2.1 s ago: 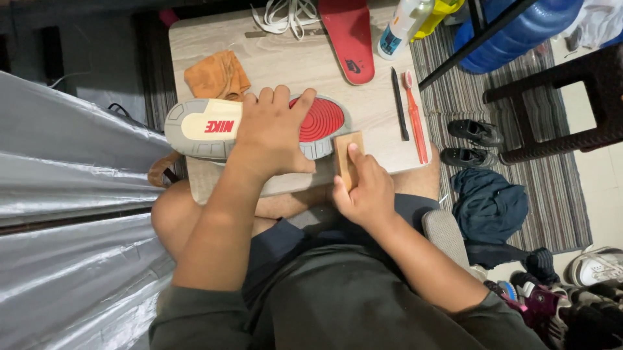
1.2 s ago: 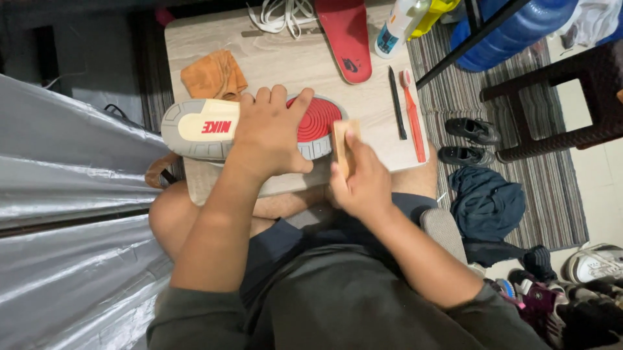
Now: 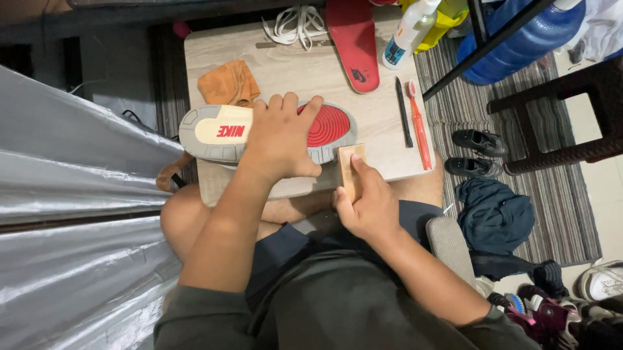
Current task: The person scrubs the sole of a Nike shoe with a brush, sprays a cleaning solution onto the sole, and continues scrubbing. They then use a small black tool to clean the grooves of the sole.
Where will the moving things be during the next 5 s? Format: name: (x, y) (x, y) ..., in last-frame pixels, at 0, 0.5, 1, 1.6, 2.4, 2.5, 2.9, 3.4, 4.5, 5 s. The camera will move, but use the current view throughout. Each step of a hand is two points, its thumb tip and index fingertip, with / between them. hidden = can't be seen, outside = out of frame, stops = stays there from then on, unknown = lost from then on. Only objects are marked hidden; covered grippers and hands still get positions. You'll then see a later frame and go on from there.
wooden scrub brush: (351, 172) (348, 117) (351, 172) (346, 120) (343, 126) (342, 118) (347, 167) (339, 121) (350, 121) (361, 174)
right hand: (337, 191)/(351, 157) (334, 130)/(349, 99) (338, 191)/(353, 156) (333, 136)/(347, 103) (330, 141)/(345, 108) (331, 133)/(344, 101) (333, 186)/(348, 153) (327, 137)/(343, 105) (339, 137)/(353, 106) (348, 192)/(364, 157)

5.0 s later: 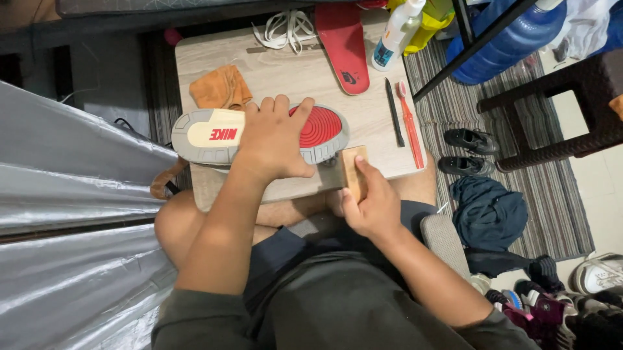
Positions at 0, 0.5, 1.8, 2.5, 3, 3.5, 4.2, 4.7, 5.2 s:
wooden scrub brush: (354, 174) (343, 127) (345, 176) (344, 130) (340, 165) (340, 142) (333, 134) (335, 179) (338, 132)
right hand: (342, 191)/(356, 157) (330, 145)/(344, 112) (332, 196)/(345, 161) (333, 149)/(344, 116) (329, 182)/(341, 150) (327, 161)/(341, 128) (320, 153)/(336, 119) (324, 197)/(335, 164) (327, 149)/(340, 116)

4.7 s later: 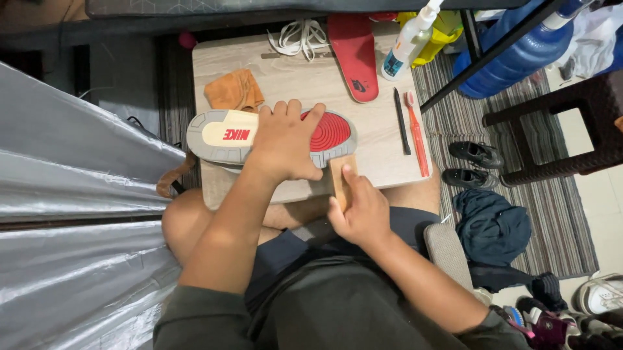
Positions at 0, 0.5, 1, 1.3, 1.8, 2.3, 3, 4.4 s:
wooden scrub brush: (343, 182) (347, 136) (353, 172) (354, 164) (353, 149) (363, 170) (351, 180) (340, 137)
right hand: (331, 200)/(343, 168) (335, 152)/(349, 120) (341, 189)/(356, 156) (341, 180)/(356, 148) (339, 168)/(353, 135) (355, 185)/(369, 149) (337, 199)/(352, 165) (326, 153)/(344, 120)

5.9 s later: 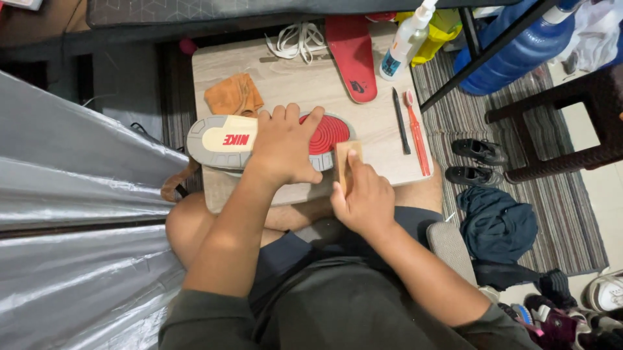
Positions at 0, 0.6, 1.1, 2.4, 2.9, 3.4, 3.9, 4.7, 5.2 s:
wooden scrub brush: (348, 167) (350, 132) (358, 179) (352, 164) (352, 158) (345, 139) (348, 170) (342, 161) (340, 147)
right hand: (335, 184)/(350, 153) (339, 149)/(353, 116) (346, 198)/(361, 163) (340, 181)/(354, 149) (341, 177)/(355, 144) (333, 155)/(346, 124) (336, 187)/(349, 154) (330, 179)/(347, 147) (331, 165)/(347, 132)

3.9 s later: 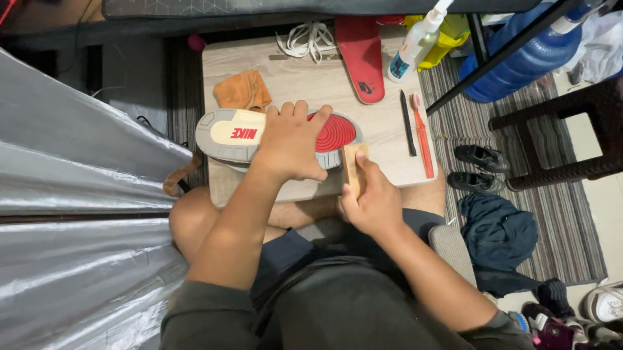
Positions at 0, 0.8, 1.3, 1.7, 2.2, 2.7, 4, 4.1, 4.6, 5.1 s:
wooden scrub brush: (355, 170) (350, 161) (348, 147) (350, 149) (377, 180) (356, 171) (355, 171) (352, 155) (352, 165) (386, 155)
left hand: (318, 176)/(326, 107) (317, 175)/(327, 107) (316, 172)/(326, 105) (317, 174)/(326, 105) (321, 172)/(324, 103) (331, 175)/(323, 105) (331, 173)/(325, 105) (328, 172)/(324, 104) stops
right hand: (343, 187)/(356, 154) (338, 178)/(355, 147) (338, 164)/(356, 132) (336, 166)/(356, 134) (391, 183)/(384, 162) (344, 189)/(362, 156) (343, 188)/(358, 154) (339, 170)/(354, 137) (340, 181)/(354, 149) (404, 148)/(387, 145)

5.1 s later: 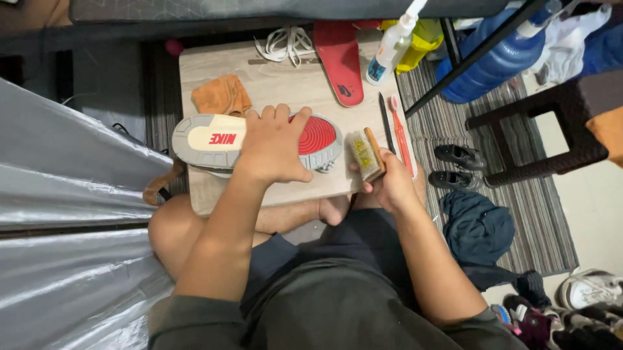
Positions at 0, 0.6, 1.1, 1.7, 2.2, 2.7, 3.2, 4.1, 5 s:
wooden scrub brush: (367, 156) (362, 142) stops
spray bottle with blue label: (392, 49) (392, 49) (392, 49) (394, 43) (421, 50) (355, 220) (345, 219) (410, 113) (396, 42)
right hand: (384, 148)/(367, 145) (351, 158)/(391, 130) (352, 169)/(384, 143) (384, 35)/outside (419, 45)/outside (356, 195)/(347, 169) (339, 190)/(327, 178) (415, 94)/(428, 64) (415, 39)/(449, 14)

